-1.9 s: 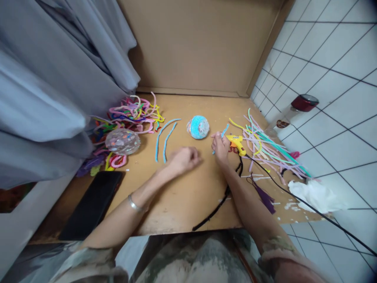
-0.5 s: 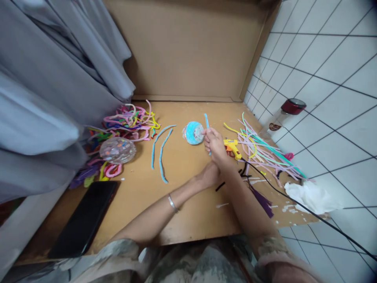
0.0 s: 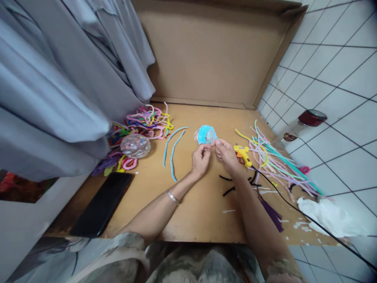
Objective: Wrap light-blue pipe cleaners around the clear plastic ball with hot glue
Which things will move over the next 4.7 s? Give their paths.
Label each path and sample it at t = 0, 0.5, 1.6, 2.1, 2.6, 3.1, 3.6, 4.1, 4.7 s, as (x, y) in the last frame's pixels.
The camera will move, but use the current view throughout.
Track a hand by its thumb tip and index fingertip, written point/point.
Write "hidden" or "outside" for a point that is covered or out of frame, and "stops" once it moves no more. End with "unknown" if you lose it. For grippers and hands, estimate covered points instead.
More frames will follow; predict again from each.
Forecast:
clear plastic ball partly wrapped in blue: (207, 135) (207, 135) (207, 135) (207, 135) (207, 135) (208, 136) (207, 137) (210, 144) (212, 147)
light-blue pipe cleaner: (213, 143) (199, 152) (198, 153) (202, 151) (196, 153) (203, 159) (199, 170) stops
left hand: (208, 150)/(210, 151) (194, 136)/(196, 138) (193, 137)/(193, 138) (200, 142)/(201, 141) (190, 137)/(190, 137) (208, 147)/(205, 123) (208, 148)/(207, 129) (212, 154)/(209, 135) (211, 155)/(213, 138)
right hand: (215, 140)/(213, 146) (201, 154)/(199, 157) (202, 162)/(202, 168) (202, 156)/(201, 159) (200, 159)/(199, 164) (212, 163)/(212, 167) (210, 156)/(213, 143) (213, 152)/(217, 142) (210, 153)/(215, 142)

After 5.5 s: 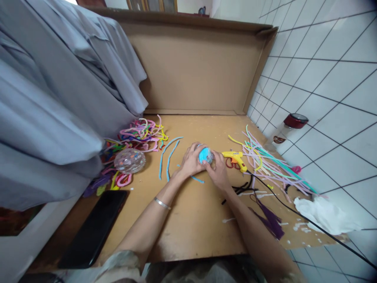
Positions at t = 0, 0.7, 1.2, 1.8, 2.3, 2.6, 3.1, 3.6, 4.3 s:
left hand: (207, 163)/(208, 147) (209, 165)/(210, 149) (208, 164)/(208, 147) (207, 164)/(206, 148) (208, 161)/(198, 146) (207, 162)/(194, 144) (197, 158)/(194, 147) (194, 158)/(198, 155) (197, 159)/(201, 152)
right hand: (205, 160)/(209, 151) (213, 156)/(210, 154) (212, 157)/(208, 155) (207, 160)/(206, 153) (208, 159)/(210, 150) (208, 161)/(210, 150) (215, 159)/(214, 152) stops

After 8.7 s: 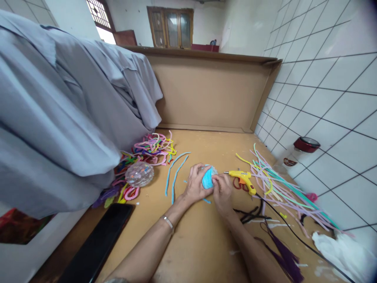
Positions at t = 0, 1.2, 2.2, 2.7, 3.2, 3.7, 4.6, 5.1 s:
right hand: (215, 180)/(210, 179) (214, 181)/(210, 177) (213, 180)/(210, 179) (215, 180)/(211, 174) (213, 171)/(209, 171) (218, 169)/(218, 165) (242, 175)/(255, 167) (244, 177)/(258, 168)

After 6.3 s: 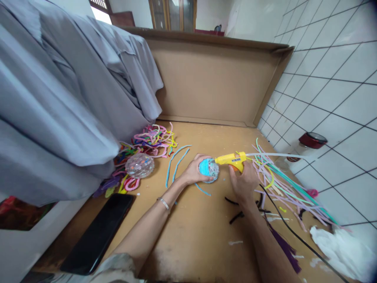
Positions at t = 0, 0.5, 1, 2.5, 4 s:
yellow hot glue gun: (232, 160) (231, 159) (230, 159) (231, 159) (245, 166)
right hand: (231, 166)/(238, 163) (230, 166)/(237, 163) (230, 166)/(237, 162) (231, 166)/(237, 162) (244, 170)/(252, 171)

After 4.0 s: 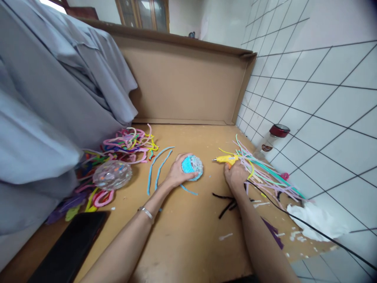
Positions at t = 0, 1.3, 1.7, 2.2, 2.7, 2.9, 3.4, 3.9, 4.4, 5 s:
right hand: (228, 164)/(235, 164) (195, 156)/(192, 158) (193, 155)/(191, 157) (194, 155)/(193, 158) (194, 157)/(193, 159) stops

